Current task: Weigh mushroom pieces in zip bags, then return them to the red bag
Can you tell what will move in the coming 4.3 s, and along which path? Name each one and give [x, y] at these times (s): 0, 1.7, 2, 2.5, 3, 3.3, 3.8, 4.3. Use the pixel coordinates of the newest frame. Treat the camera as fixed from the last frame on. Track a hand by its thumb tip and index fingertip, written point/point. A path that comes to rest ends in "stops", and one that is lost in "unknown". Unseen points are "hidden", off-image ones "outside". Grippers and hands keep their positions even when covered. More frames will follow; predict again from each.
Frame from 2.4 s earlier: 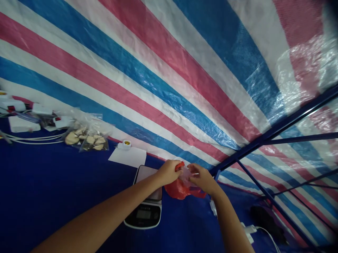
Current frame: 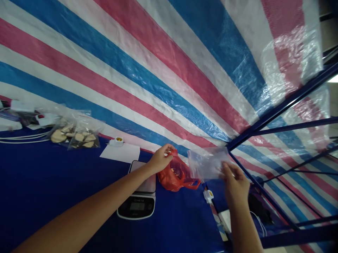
red plastic bag: [174, 176] [194, 189] [194, 189] [194, 189] [196, 177] [180, 174] [167, 171] [171, 176]
clear zip bag: [208, 164] [187, 210] [188, 212] stops
clear zip bag for mushroom pieces: [84, 135] [132, 134] [207, 198] [218, 208] [229, 183] [210, 170] [184, 163] [178, 166]
clear zip bag for mushroom pieces: [63, 131] [108, 130] [187, 195] [208, 215] [218, 183] [204, 172] [183, 164] [177, 167]
left hand: [171, 156]/[174, 151] [130, 124]/[121, 119] [212, 184]/[203, 175] [220, 187]/[213, 179] [184, 184]/[187, 171] [177, 154]/[176, 148] [174, 161]/[176, 147] [175, 173]/[181, 159]
right hand: [224, 165]/[225, 164] [196, 213]/[205, 211] [229, 241]/[207, 199] [216, 203]/[208, 198] [225, 178]/[227, 176] [205, 166]/[205, 166] [185, 166]/[186, 156] [182, 172]/[177, 163]

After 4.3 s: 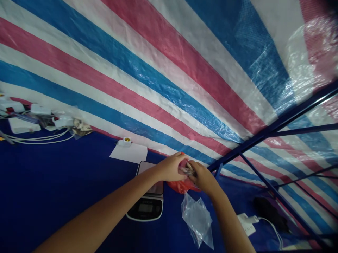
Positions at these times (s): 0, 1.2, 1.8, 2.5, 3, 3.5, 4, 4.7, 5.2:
red plastic bag: [182, 184] [176, 185] [182, 184] [181, 184] [184, 184] [182, 184] [186, 189] [192, 191] [191, 189]
clear zip bag for mushroom pieces: [186, 169] [184, 172] [183, 174] [183, 175] [186, 177] [186, 174] [185, 173] [193, 173] [196, 171]
clear zip bag for mushroom pieces: [185, 169] [183, 173] [182, 175] [182, 176] [185, 178] [185, 175] [184, 174] [191, 174] [195, 172]
left hand: [184, 176]/[190, 162] [175, 172]/[176, 172] [175, 170]/[176, 171] [175, 164]/[175, 167] [177, 166]/[178, 168] [177, 167]/[178, 170] [178, 169]/[178, 172] [180, 172]/[180, 175] [190, 161]/[192, 163]
right hand: [191, 175]/[186, 165] [187, 177]/[181, 165] [185, 185]/[183, 165] [188, 174]/[189, 175] [194, 165]/[191, 167] [195, 175]/[194, 177] [193, 168]/[192, 168] [200, 171]/[198, 173] [206, 166]/[203, 165]

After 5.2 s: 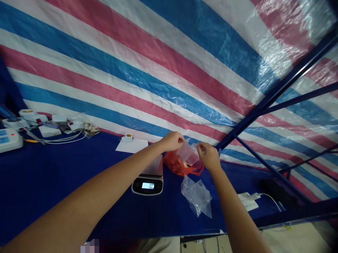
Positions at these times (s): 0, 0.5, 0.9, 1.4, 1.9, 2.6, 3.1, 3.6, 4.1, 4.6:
clear zip bag: [196, 196] [196, 196] [196, 196] [196, 196] [196, 196] [193, 219] [178, 225] [97, 174] [41, 163] [17, 164]
clear zip bag for mushroom pieces: [189, 153] [191, 153] [193, 157] [193, 163] [194, 186] [194, 219] [179, 223] [108, 169] [80, 150] [114, 153]
clear zip bag for mushroom pieces: [187, 154] [190, 154] [193, 158] [193, 164] [193, 188] [193, 219] [178, 223] [108, 172] [71, 155] [83, 179]
left hand: [181, 145]/[184, 146] [189, 142]/[188, 143] [190, 149]/[190, 147] [195, 148]/[193, 147] [186, 149]/[187, 145] [185, 220]/[185, 190] [167, 219]/[175, 194] [87, 160]/[89, 152] [43, 140]/[43, 142] [68, 164]/[72, 163]

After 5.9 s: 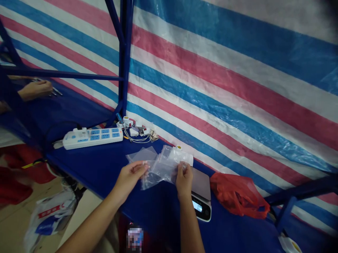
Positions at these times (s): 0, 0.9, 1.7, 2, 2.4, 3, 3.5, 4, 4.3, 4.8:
clear zip bag for mushroom pieces: [168, 164] [150, 157] [165, 170] [166, 168] [168, 171] [167, 173] [165, 172] [162, 170] [160, 169] [159, 169]
clear zip bag for mushroom pieces: [153, 175] [160, 193] stops
left hand: [151, 167]/[148, 163] [140, 147]/[138, 147] [155, 170]/[154, 162] [158, 160]/[152, 157] [156, 157]/[153, 167] [152, 159]/[150, 167] [150, 159]/[149, 165] [147, 157]/[147, 162] [147, 157]/[146, 164] [144, 155]/[144, 160]
right hand: [179, 162]/[179, 164] [164, 153]/[160, 161] [177, 166]/[177, 162] [182, 165]/[183, 160] [190, 169]/[189, 165] [191, 165]/[181, 170] [184, 175]/[187, 176] [177, 181]/[175, 174] [178, 180]/[176, 173] [183, 178]/[184, 169]

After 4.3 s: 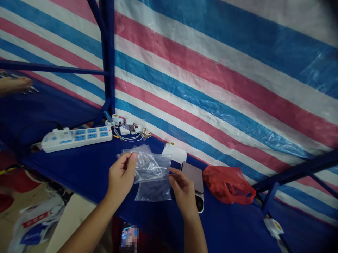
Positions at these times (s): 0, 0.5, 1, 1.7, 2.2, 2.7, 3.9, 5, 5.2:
clear zip bag for mushroom pieces: [152, 167] [150, 167] [146, 167] [142, 167] [142, 166] [142, 163] [139, 156] stops
clear zip bag for mushroom pieces: [154, 191] [154, 191] [154, 191] [154, 191] [154, 191] [154, 191] [153, 187] [148, 185] [145, 181]
left hand: [137, 155]/[136, 163] [133, 154]/[134, 159] [131, 156]/[132, 161] [129, 159]/[129, 165] [126, 159]/[127, 165] [127, 157]/[128, 162] [141, 185]/[133, 190] [136, 172]/[139, 176] [131, 169]/[133, 173]
right hand: [169, 176]/[168, 170] [174, 174]/[176, 165] [177, 158]/[171, 163] [164, 148]/[161, 163] [160, 146]/[156, 159] [163, 147]/[160, 160] [167, 181]/[169, 180] [168, 171]/[164, 175] [165, 181]/[164, 185]

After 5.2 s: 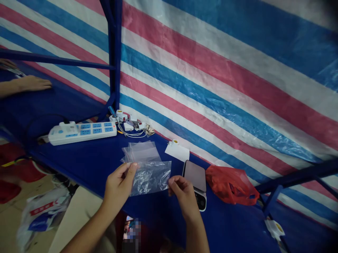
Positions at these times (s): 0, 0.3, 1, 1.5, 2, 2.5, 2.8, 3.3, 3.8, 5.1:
clear zip bag for mushroom pieces: [151, 178] [148, 175] [150, 181] [149, 180] [147, 174] [145, 157] [147, 155] stops
small zip bag of mushroom pieces: [149, 129] [149, 129] [149, 129] [149, 129] [149, 129] [149, 129] [149, 129] [151, 129] [221, 194] [241, 174]
left hand: [136, 166]/[137, 169] [133, 164]/[134, 167] [137, 166]/[137, 170] [137, 167]/[138, 172] [134, 163]/[135, 168] [134, 151]/[130, 146] [131, 144]/[125, 140] [151, 121]/[149, 121] [228, 172]/[222, 173] [238, 163]/[235, 157]
right hand: [169, 178]/[168, 183] [169, 178]/[167, 181] [170, 161]/[167, 170] [171, 163]/[167, 178] [164, 167]/[164, 170] [159, 154]/[162, 152] [164, 154]/[165, 151] [167, 200]/[163, 198] [226, 190]/[215, 186] [256, 169]/[253, 170]

